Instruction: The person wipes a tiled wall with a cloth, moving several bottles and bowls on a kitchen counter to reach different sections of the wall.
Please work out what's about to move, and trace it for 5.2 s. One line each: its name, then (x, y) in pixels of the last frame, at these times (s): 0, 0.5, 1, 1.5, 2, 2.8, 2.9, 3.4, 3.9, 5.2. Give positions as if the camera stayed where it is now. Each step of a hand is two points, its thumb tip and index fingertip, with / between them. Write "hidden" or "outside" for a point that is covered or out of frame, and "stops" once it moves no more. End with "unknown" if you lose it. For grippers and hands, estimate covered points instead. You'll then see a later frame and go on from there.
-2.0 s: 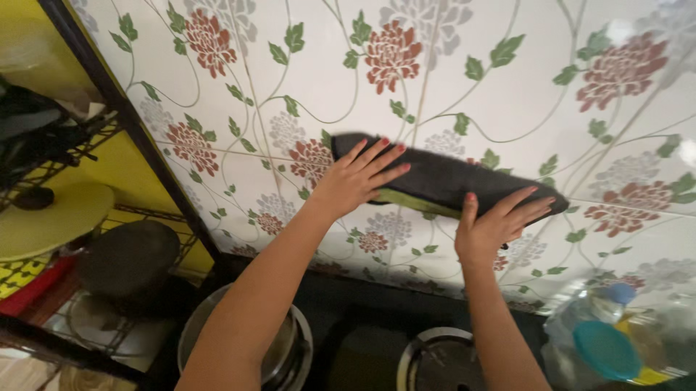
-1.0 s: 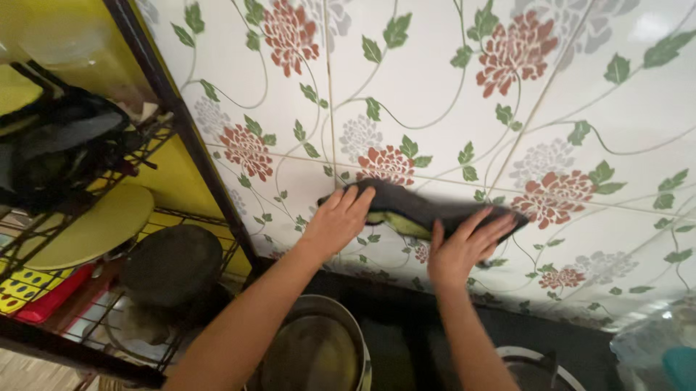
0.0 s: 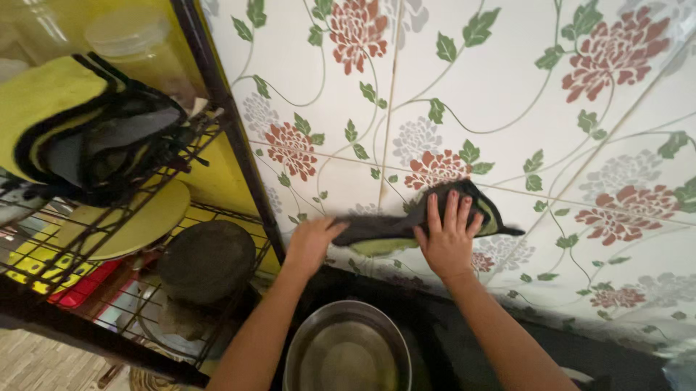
grey and yellow-green cloth: (419, 223) (382, 178) (332, 219) (278, 177) (304, 229) (454, 227) (478, 231) (577, 262) (640, 294) outside
left hand: (323, 237)/(344, 221) (345, 240)/(340, 226) (347, 262)/(344, 243) (303, 227)/(288, 210) (325, 262)/(318, 250) (438, 275)/(434, 253) (457, 278)/(454, 254) (538, 308)/(533, 287) (608, 333)/(598, 314) (687, 341)/outside
right hand: (416, 228)/(436, 196) (357, 183)/(352, 139) (334, 230)/(292, 200) (259, 183)/(236, 146) (299, 228)/(271, 209) (450, 244)/(430, 209) (471, 242)/(456, 210) (566, 277)/(554, 248) (635, 305)/(619, 277) outside

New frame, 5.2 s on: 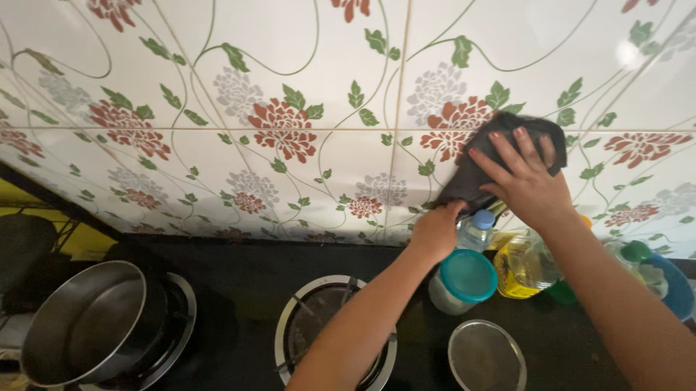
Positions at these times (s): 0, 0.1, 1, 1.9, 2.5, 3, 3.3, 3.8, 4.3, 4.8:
grey and yellow-green cloth: (503, 161) (505, 157) (419, 207) (381, 365) (591, 301) (627, 174) (650, 162) (598, 206) (575, 220) (568, 237)
cooking oil bottle with orange cap: (529, 264) (529, 264) (529, 264) (529, 264) (529, 264) (529, 264) (529, 264) (529, 264) (555, 267) (552, 279)
left hand: (450, 222)/(463, 203) (453, 217)/(463, 197) (404, 234)/(391, 220) (356, 368)/(346, 323) (501, 296)/(475, 275) (550, 168)/(555, 176) (617, 203)/(591, 185) (540, 211)/(546, 195) (518, 255)/(515, 246) (511, 285)/(511, 272)
right hand: (485, 187)/(475, 155) (486, 181)/(474, 147) (407, 222)/(397, 211) outside/(436, 362) (695, 308)/outside (664, 157)/(692, 137) (662, 158)/outside (630, 205)/(654, 203) (605, 220)/(618, 210) (582, 231)/(582, 224)

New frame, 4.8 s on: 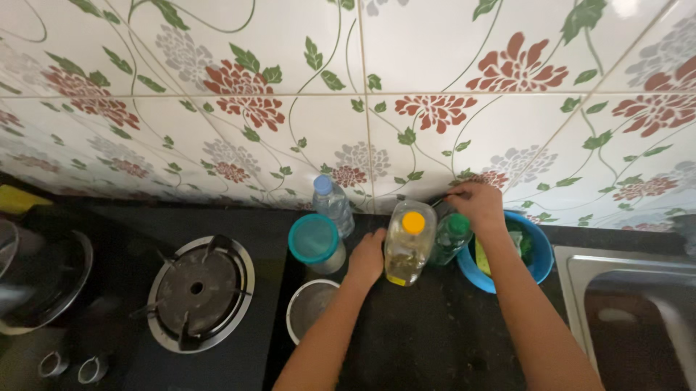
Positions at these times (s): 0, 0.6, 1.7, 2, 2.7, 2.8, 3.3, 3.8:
grey and yellow-green cloth: (437, 204) (409, 276) (427, 220) (450, 205) (529, 173) (526, 171) (431, 137) (547, 143)
cooking oil bottle with orange cap: (409, 243) (418, 331) stops
green bottle with green cap: (449, 239) (443, 291) (451, 301) stops
left hand: (380, 247)/(384, 235) (386, 299)/(391, 295) (389, 196)/(382, 196) (418, 204)/(410, 199) (468, 176)/(510, 167) (469, 167)/(513, 166) (404, 172)/(393, 144) (479, 156)/(489, 140)
right hand: (449, 199)/(453, 192) (426, 259)/(428, 254) (466, 196)/(465, 194) (474, 180)/(487, 159) (595, 167)/(658, 176) (599, 168)/(651, 176) (436, 129)/(462, 87) (592, 135)/(679, 97)

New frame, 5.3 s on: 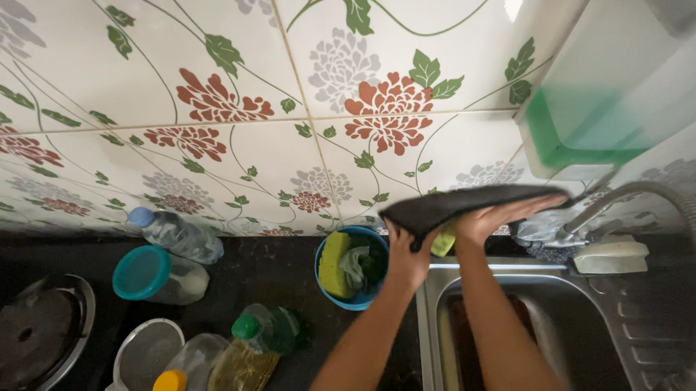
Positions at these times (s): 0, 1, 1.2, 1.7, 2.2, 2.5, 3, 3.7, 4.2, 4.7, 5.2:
grey and yellow-green cloth: (457, 212) (364, 216) (363, 216) (316, 194) (374, 203) (446, 193) (428, 227) (416, 269) (404, 351) outside outside
left hand: (435, 237)/(438, 222) (376, 235)/(344, 225) (380, 237)/(353, 224) (345, 206)/(302, 208) (366, 222)/(342, 209) (415, 226)/(381, 196) (416, 251)/(398, 219) (401, 300)/(395, 282) (385, 387)/(387, 367) outside outside
right hand: (487, 205)/(551, 197) (332, 215)/(302, 200) (342, 221)/(301, 205) (297, 200)/(258, 177) (370, 205)/(334, 191) (445, 185)/(458, 153) (451, 215)/(493, 211) (423, 283)/(437, 262) (423, 362)/(425, 336) outside outside

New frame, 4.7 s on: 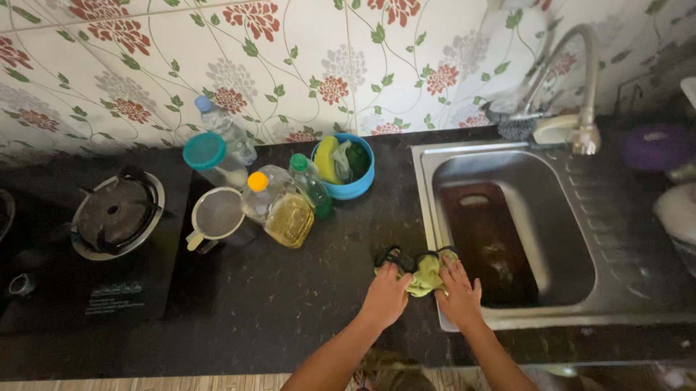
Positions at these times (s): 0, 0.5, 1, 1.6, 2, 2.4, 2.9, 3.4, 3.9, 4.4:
grey and yellow-green cloth: (421, 272) (443, 302) (517, 296) outside (664, 2) (633, 39) outside (691, 18) outside outside
left hand: (404, 293)/(407, 276) (432, 321)/(430, 304) (531, 282)/(522, 277) outside (651, 17)/outside (593, 58)/(590, 43) (623, 38)/(626, 18) (635, 38)/outside (674, 8)/outside (587, 4)/outside
right hand: (438, 293)/(440, 270) (462, 313)/(464, 291) (549, 271)/(545, 272) outside (669, 2)/outside (602, 48)/(635, 40) outside outside outside outside

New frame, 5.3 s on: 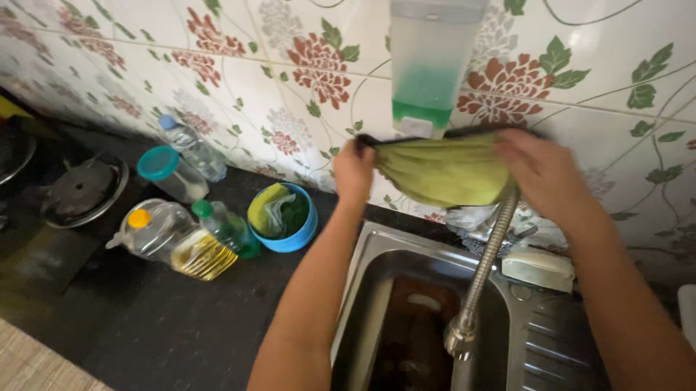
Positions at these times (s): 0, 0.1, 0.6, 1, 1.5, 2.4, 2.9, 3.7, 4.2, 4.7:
grey and yellow-green cloth: (440, 168) (430, 169) (381, 174) (282, 302) (291, 301) (347, 223) (335, 247) (275, 364) outside (274, 319)
left hand: (373, 149)/(367, 147) (357, 144)/(350, 144) (321, 157)/(317, 161) (261, 249)/(258, 251) (283, 317)/(279, 288) (339, 240)/(333, 212) (319, 272)/(317, 243) (246, 378)/(254, 354) outside/(263, 380) (227, 285)/(225, 269)
right hand: (505, 158)/(503, 146) (481, 161)/(480, 139) (431, 188)/(458, 134) (330, 270)/(341, 222) (289, 300)/(301, 270) (347, 212)/(357, 202) (333, 239)/(343, 219) (293, 371)/(315, 349) (320, 383)/(328, 383) (359, 311)/(364, 302)

